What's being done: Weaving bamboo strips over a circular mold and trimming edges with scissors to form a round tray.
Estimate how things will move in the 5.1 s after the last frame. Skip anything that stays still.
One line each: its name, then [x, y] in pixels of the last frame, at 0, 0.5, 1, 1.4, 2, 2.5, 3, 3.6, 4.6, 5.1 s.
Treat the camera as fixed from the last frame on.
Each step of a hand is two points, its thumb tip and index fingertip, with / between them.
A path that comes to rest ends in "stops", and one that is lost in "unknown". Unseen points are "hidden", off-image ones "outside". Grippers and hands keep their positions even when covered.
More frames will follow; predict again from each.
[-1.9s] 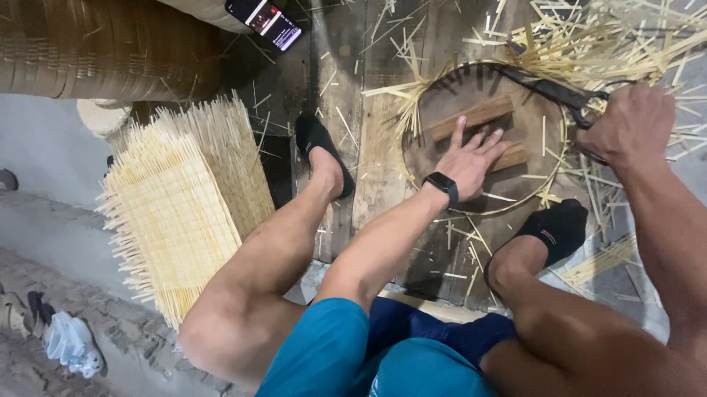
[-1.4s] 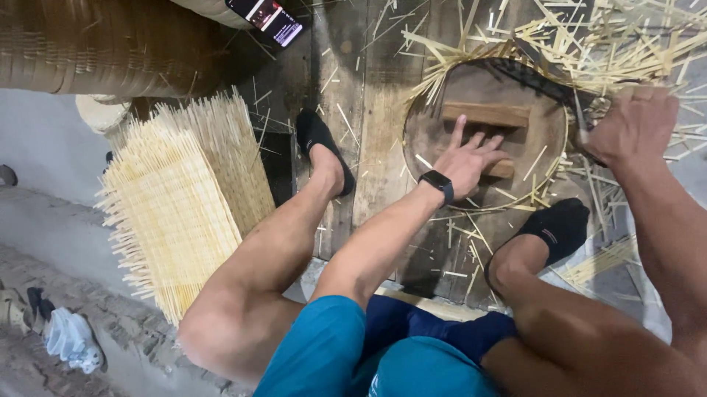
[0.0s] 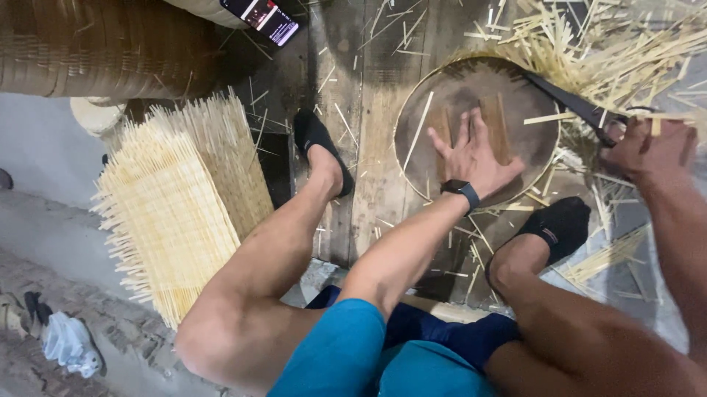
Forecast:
large black scissors: [591, 112] [601, 111] [595, 109] [572, 100] [571, 101] [571, 104] [578, 107] [677, 102] [666, 102] [666, 102]
round wooden mold with two handles: [477, 132] [482, 135] [481, 137] [479, 140] [476, 142] [479, 146] [474, 147] [472, 144] [475, 144] [469, 146]
round woven bamboo tray: [477, 132] [482, 135] [481, 137] [479, 140] [476, 142] [479, 146] [474, 147] [472, 144] [475, 144] [469, 146]
left hand: [521, 164]/[472, 108] [512, 182]/[489, 112] [484, 193]/[496, 125] [476, 192]/[495, 129] [462, 193]/[496, 141] [450, 183]/[497, 165] [454, 174]/[485, 170] [492, 99]/[493, 88] [485, 56]/[464, 52] [421, 104]/[415, 106]
right hand: [613, 137]/[635, 137] [629, 137]/[653, 137] [627, 132]/[647, 138] [591, 130]/[631, 126] [591, 125]/[623, 121] [585, 136]/[635, 126] [588, 138]/[641, 128] [655, 146]/[695, 142] [544, 151]/[562, 154] [537, 162]/[545, 179]

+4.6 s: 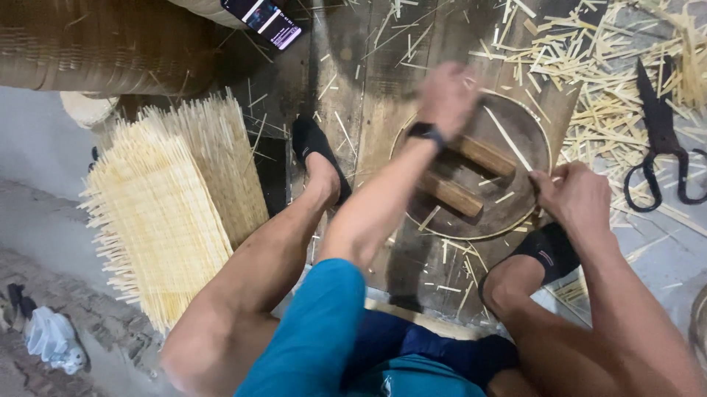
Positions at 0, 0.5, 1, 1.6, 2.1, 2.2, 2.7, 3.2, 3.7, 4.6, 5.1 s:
round wooden mold with two handles: [472, 164] [466, 165] [474, 167] [474, 152] [466, 150] [465, 140] [530, 158] [549, 111] [541, 133] [480, 144] [480, 144]
round woven bamboo tray: [472, 164] [466, 165] [474, 167] [474, 152] [466, 150] [465, 140] [535, 135] [548, 84] [544, 105] [486, 103] [494, 136]
left hand: [486, 77]/[466, 70] [419, 118]/[413, 119] [397, 166]/[402, 170] [430, 204]/[435, 198] [420, 199]/[421, 195] [415, 189]/[409, 189] [544, 172]/[529, 113] [549, 105]/[542, 53] [553, 126]/[539, 80] [379, 58]/[383, 90] [499, 110]/[478, 71]
right hand: [539, 175]/[556, 178] [531, 185]/[538, 201] [540, 197]/[533, 202] [532, 200]/[528, 207] [524, 192]/[519, 198] [525, 187]/[520, 199] [521, 159]/[535, 140] [523, 123]/[532, 111] [532, 156]/[544, 128] [539, 212]/[533, 192] [541, 220]/[542, 218]

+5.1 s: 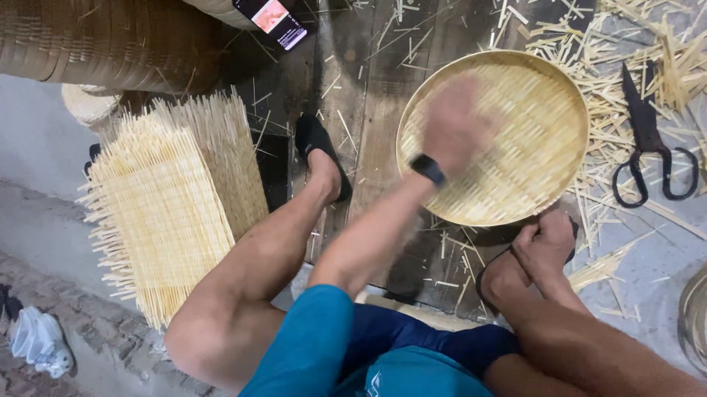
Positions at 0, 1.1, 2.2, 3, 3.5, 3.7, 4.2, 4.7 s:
round woven bamboo tray: [493, 138] outside hidden hidden hidden hidden hidden hidden
square woven bamboo mat: [161, 217] [161, 217] [161, 217] [161, 217] [151, 229] [61, 249] [447, 136] [482, 138]
left hand: [498, 113]/[478, 77] outside outside [189, 210]/[162, 208] [195, 230]/[170, 213] [46, 237]/[40, 240] [397, 258]/[432, 225] [412, 131]/[369, 112]
right hand: [534, 221]/[535, 219] [542, 221]/[535, 214] [541, 218]/[537, 211] [536, 199]/[528, 203] [521, 208]/[521, 209] [523, 208]/[523, 208] [603, 185]/[574, 176] [547, 160]/[556, 149]

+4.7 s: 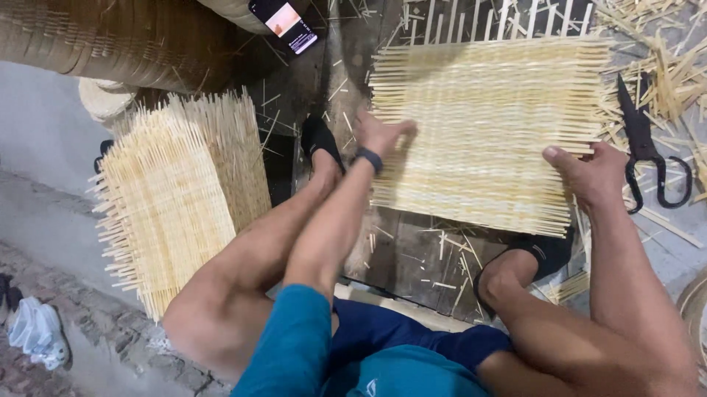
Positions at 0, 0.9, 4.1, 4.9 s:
square woven bamboo mat: [486, 130] [487, 128] [474, 116] [474, 116]
thin bamboo hoop: hidden hidden [582, 157] [520, 235]
left hand: [417, 124]/[375, 106] [404, 127]/[395, 119] [447, 89]/[476, 87] [420, 100]/[440, 161]
right hand: [548, 154]/[557, 145] [557, 155]/[566, 145] outside [451, 164]/[501, 150]

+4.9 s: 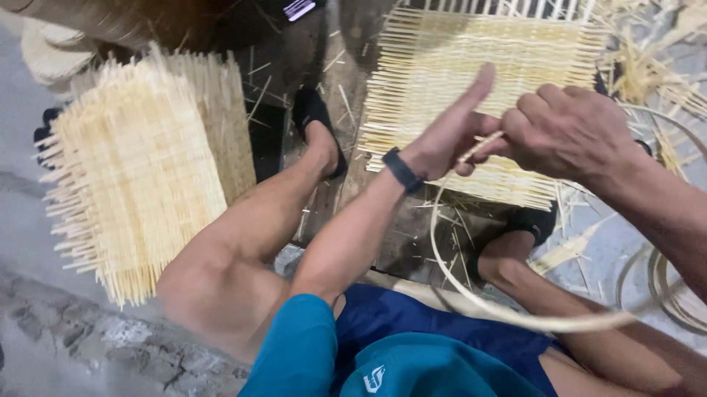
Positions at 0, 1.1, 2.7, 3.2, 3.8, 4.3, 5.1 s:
thin bamboo hoop: [569, 215] [559, 207] [550, 105] [541, 87] [504, 106] [505, 108] [496, 111]
left hand: [480, 72]/[487, 140] [510, 97]/[498, 137] [408, 55]/[420, 65] [392, 52]/[398, 80] [417, 94]/[411, 80] [417, 100]/[420, 86] [415, 109]/[410, 97]
right hand: [490, 146]/[543, 132] [539, 114]/[591, 118] [705, 72]/[693, 86] outside/[683, 113] [588, 115]/[594, 91] [588, 125]/[592, 110] [581, 128]/[584, 122]

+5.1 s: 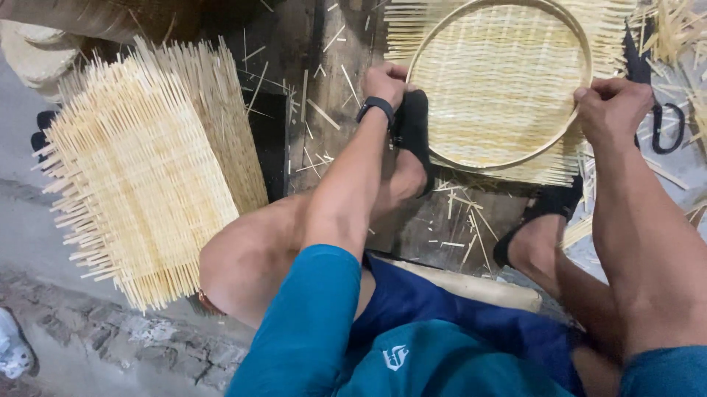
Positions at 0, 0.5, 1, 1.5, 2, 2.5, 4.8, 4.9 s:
square woven bamboo mat: [503, 79] [503, 79] [503, 79] [509, 70] [500, 79] [492, 86] [466, 31] [468, 46]
thin bamboo hoop: [497, 83] [495, 88] [502, 79] [499, 73] [497, 71] [497, 71] [467, 25] [469, 41]
left hand: [411, 86]/[406, 73] [409, 84]/[402, 79] [511, 14]/outside outside outside outside/[496, 11] [420, 40]/[403, 19] [419, 44]/[396, 26]
right hand: [589, 96]/[591, 89] [578, 99]/[583, 97] [449, 164]/[467, 106] [435, 158]/[452, 104] [528, 16]/[534, 0] outside/[527, 0] [599, 127]/[608, 119] [589, 129]/[598, 122]

